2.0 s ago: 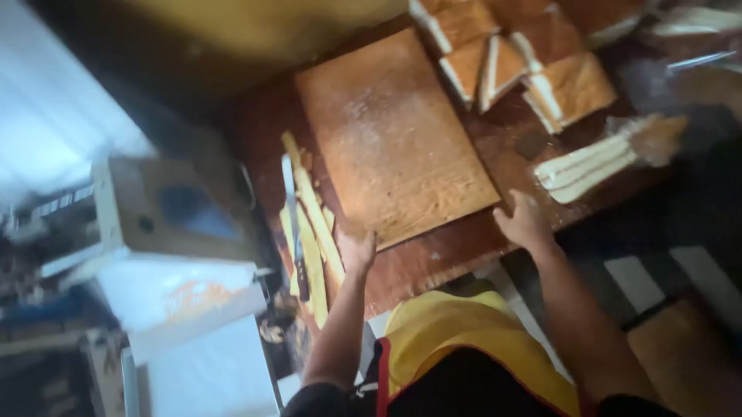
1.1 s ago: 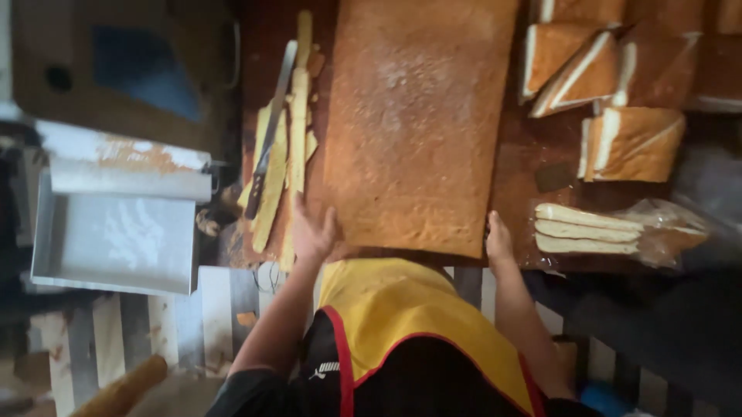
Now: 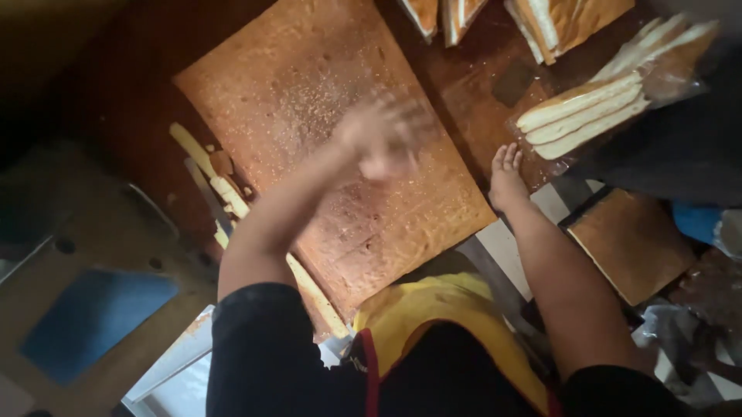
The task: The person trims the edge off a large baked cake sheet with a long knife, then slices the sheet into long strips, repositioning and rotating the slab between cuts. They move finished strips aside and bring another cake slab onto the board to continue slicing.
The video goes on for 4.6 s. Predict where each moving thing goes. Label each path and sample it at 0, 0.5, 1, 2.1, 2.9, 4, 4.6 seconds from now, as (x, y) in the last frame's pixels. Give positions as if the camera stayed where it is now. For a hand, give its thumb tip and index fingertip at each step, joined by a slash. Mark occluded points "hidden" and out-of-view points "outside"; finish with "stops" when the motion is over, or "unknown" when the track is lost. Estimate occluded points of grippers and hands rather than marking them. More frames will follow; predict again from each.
large golden-brown cake sheet: (333, 137) (333, 137) (333, 137) (333, 137) (330, 175) (331, 126) (296, 97)
left hand: (418, 172)/(439, 126) (441, 193)/(451, 152) (389, 167)/(338, 134) (400, 267)/(396, 234) (318, 242)/(267, 238) (319, 200)/(289, 193) (293, 146)/(268, 147)
right hand: (497, 188)/(504, 146) (499, 188)/(504, 145) (485, 184)/(504, 139) (427, 195)/(444, 163) (447, 196)/(439, 202) (441, 123)/(461, 112) (378, 91)/(395, 42)

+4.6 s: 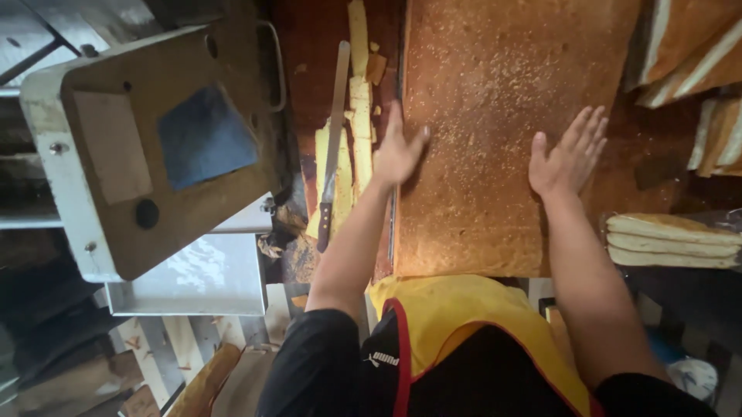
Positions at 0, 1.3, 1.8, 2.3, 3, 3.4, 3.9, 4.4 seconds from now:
large golden-brown cake sheet: (501, 110) (486, 158) stops
long knife with dark handle: (333, 148) (370, 143) (392, 105) (392, 111) (397, 101) (397, 85) (398, 86) (391, 100)
left hand: (428, 129)/(390, 101) (372, 197)/(356, 176) (397, 150)/(384, 127) (397, 155)/(381, 131) (395, 155)/(386, 133) (396, 148)/(384, 125) (396, 155)/(390, 134) (387, 162)/(383, 145)
right hand: (540, 135)/(594, 107) (471, 234)/(504, 203) (473, 234)/(506, 203) (472, 229)/(505, 198) (434, 244)/(441, 207) (430, 243)/(434, 209) (415, 257)/(414, 220) (402, 244)/(405, 203)

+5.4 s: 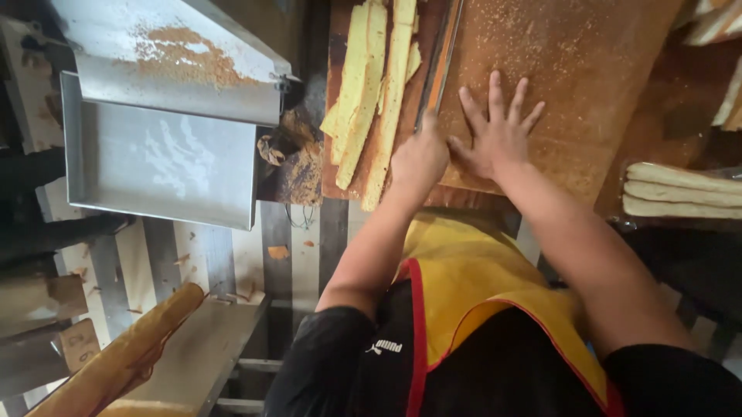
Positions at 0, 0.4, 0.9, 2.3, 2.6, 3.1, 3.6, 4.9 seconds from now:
large golden-brown cake sheet: (551, 58) (551, 58) (551, 58) (551, 58) (551, 58) (551, 58) (551, 58) (536, 40)
long knife with dark handle: (442, 81) (439, 89) (433, 106) (431, 98) (425, 122) (413, 146) (406, 156) (408, 85)
long thin cake edge strip: hidden hidden hidden (426, 85) (426, 85) (426, 85) (429, 49) (443, 3)
left hand: (443, 139)/(426, 109) (439, 141)/(425, 113) (427, 164)/(417, 133) (426, 157)/(417, 127) (416, 178)/(409, 142) (413, 197)/(387, 168) (400, 216)/(385, 180) (416, 170)/(415, 168)
right hand: (447, 143)/(464, 89) (446, 140)/(458, 90) (445, 140)/(457, 91) (439, 144)/(439, 105) (433, 152)/(438, 107) (429, 151)/(436, 105) (430, 147)/(432, 101) (614, 151)/(595, 138)

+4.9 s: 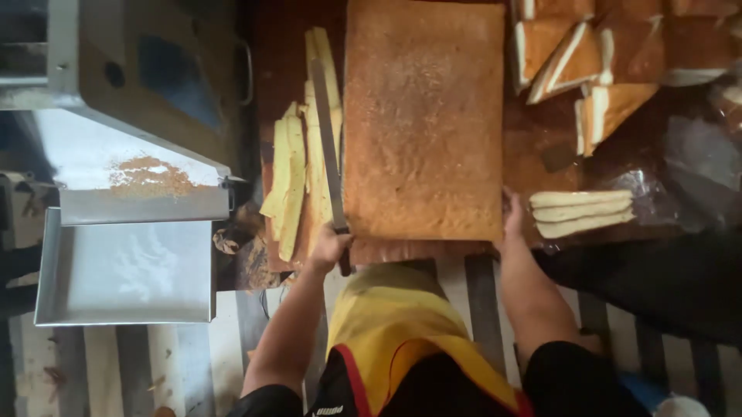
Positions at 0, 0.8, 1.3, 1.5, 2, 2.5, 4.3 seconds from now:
large golden-brown cake sheet: (424, 122) (493, 183) (534, 217) (534, 198) (523, 165) (504, 154) (437, 134)
long knife with dark handle: (330, 168) (325, 182) (391, 95) (358, 89) (377, 151) (357, 170) (375, 165)
left hand: (352, 234)/(350, 232) (318, 274)/(322, 273) (359, 184)/(373, 161) (379, 185)/(380, 178) (403, 222)/(403, 211) (370, 211)/(361, 201) (380, 200)/(364, 178)
right hand: (518, 192)/(503, 185) (524, 278)/(496, 261) (507, 306)/(467, 281) (505, 268)/(476, 242) (460, 235)/(433, 227) (413, 221)/(410, 225) (381, 122)/(383, 119)

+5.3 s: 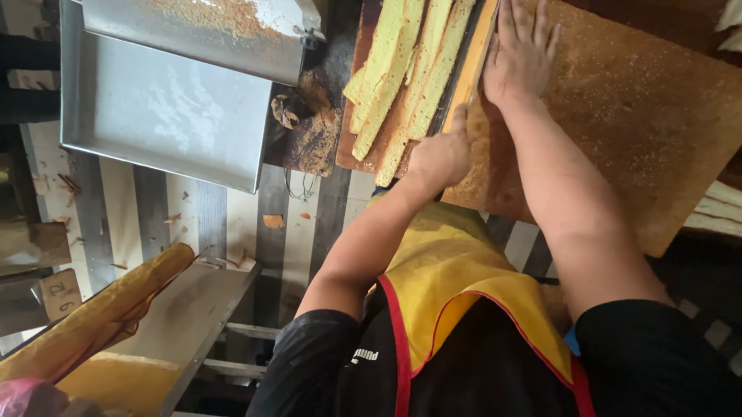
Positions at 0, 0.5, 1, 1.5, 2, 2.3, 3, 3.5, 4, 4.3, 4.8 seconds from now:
large golden-brown cake sheet: (597, 116) (597, 116) (597, 116) (597, 116) (597, 116) (597, 116) (597, 116) (597, 116) (597, 116) (597, 116) (574, 111)
long knife with dark handle: (473, 83) (476, 82) (474, 87) (477, 73) (473, 83) (453, 110) (421, 149) (409, 163) (405, 152) (414, 123) (359, 92)
shorter cake edge strip: (473, 60) (473, 60) (473, 60) (473, 60) (473, 60) (473, 60) (473, 60) (473, 60) (436, 75) (415, 65) (408, 38)
left hand: (466, 140)/(455, 99) (466, 141)/(453, 96) (465, 147)/(452, 103) (474, 137)/(452, 89) (459, 150)/(447, 100) (441, 172)/(430, 129) (415, 203)/(402, 161) (399, 221)/(388, 180) (402, 201)/(383, 171) (405, 179)/(391, 157) (395, 155)/(395, 151)
right hand: (493, 33)/outside (495, 32)/outside (496, 32)/outside (496, 32)/outside (492, 33)/outside (490, 31)/outside (426, 197)/(441, 132) (415, 188)/(436, 128) (415, 184)/(435, 125) (492, 207)/(493, 201) outside

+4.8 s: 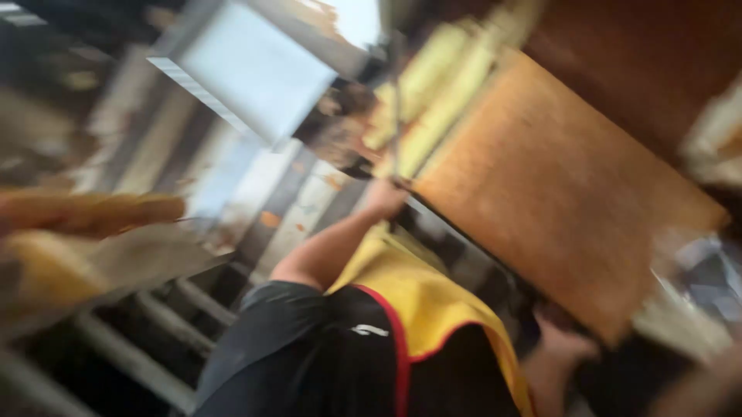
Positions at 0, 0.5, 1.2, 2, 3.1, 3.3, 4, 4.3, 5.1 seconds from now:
large golden-brown cake sheet: (562, 195) (534, 193) (608, 221) (578, 213) (618, 187) (629, 189) (637, 188) (635, 191) (668, 227)
long knife with dark handle: (397, 127) (419, 126) (505, 22) (496, 125) (523, 172) (539, 185) (513, 171) (505, 167) (597, 154)
left hand: (407, 189)/(407, 186) (411, 194)/(409, 188) (436, 126)/(436, 129) (485, 186)/(483, 183) (504, 213)/(503, 205) (509, 231)/(507, 224) unknown
right hand: (696, 272)/(693, 259) (534, 206)/(518, 194) (577, 356)/(575, 359) (520, 327)/(516, 298) (503, 259)/(492, 256) (576, 260)/(560, 261) (609, 260)/(604, 257) (620, 269)/(614, 266) (579, 253)/(620, 237)

